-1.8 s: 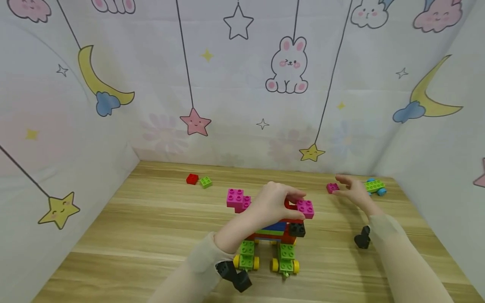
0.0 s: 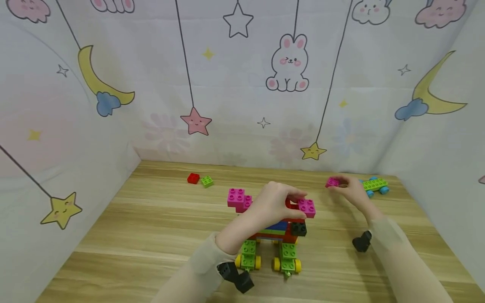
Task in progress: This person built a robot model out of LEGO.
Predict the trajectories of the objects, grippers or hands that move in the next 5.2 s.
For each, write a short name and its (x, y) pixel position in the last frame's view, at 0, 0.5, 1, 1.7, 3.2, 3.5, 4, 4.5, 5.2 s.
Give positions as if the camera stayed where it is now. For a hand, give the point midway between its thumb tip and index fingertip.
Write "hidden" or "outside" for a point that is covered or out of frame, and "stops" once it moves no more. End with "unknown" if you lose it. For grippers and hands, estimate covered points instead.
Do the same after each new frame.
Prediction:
pink square LEGO brick: (333, 183) (329, 180) (327, 186) (321, 199) (316, 201) stops
right hand: (323, 181) (319, 180) (318, 187) (311, 199) (308, 202) stops

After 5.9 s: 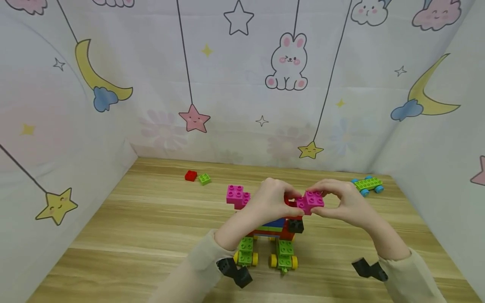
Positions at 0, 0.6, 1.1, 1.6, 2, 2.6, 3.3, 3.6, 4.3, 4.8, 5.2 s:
left hand: (298, 204) (298, 203) (298, 204) (299, 202) (285, 182) (232, 151) (202, 158) (195, 161) (189, 169) (190, 172) (191, 173)

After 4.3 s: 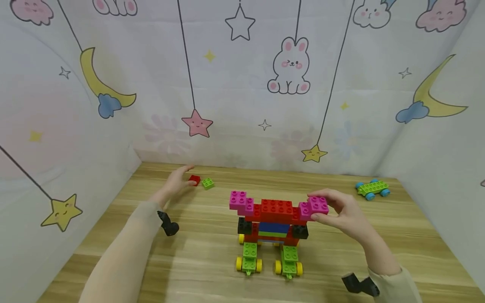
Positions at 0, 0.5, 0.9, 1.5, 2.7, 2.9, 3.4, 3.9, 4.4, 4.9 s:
red square LEGO brick: (195, 180) (195, 180) (193, 181) (193, 180) (191, 171) (197, 168) (218, 161) (243, 172) (264, 184) (274, 193)
left hand: (192, 173) (193, 177) (194, 177) (194, 179) (191, 171) (197, 167) (219, 161) (245, 169) (264, 178) (273, 188)
right hand: (305, 204) (305, 204) (305, 205) (306, 204) (305, 204) (305, 204) (305, 204) (306, 197) (294, 184) (277, 188)

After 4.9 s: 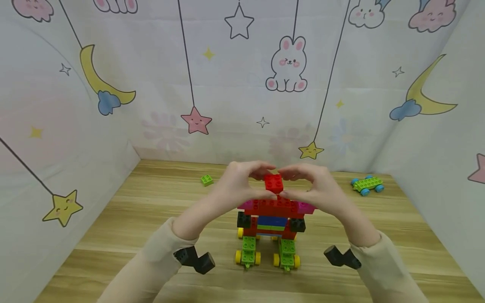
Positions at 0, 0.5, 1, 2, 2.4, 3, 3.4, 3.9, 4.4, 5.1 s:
red square LEGO brick: (274, 183) (276, 185) (278, 186) (276, 193) stops
left hand: (272, 182) (272, 183) (270, 185) (270, 194) stops
right hand: (275, 182) (275, 185) (277, 185) (275, 193) stops

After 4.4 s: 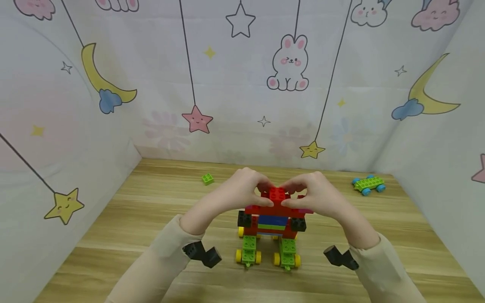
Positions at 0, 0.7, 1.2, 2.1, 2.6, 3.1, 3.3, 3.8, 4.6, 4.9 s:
left hand: (270, 198) (270, 195) (270, 196) (270, 197) (270, 197) (270, 196) (270, 196) (269, 196) (244, 164) (227, 159)

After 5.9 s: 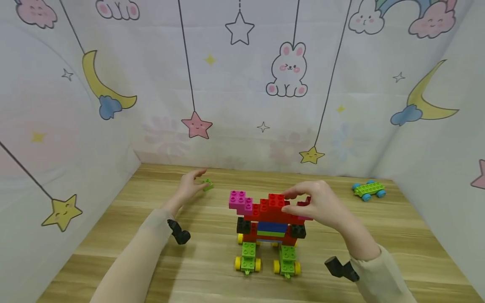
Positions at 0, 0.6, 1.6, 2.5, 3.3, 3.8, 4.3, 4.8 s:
lime green square LEGO brick: (208, 184) (206, 184) hidden (216, 166) (246, 167) (265, 182) (274, 189) (278, 190)

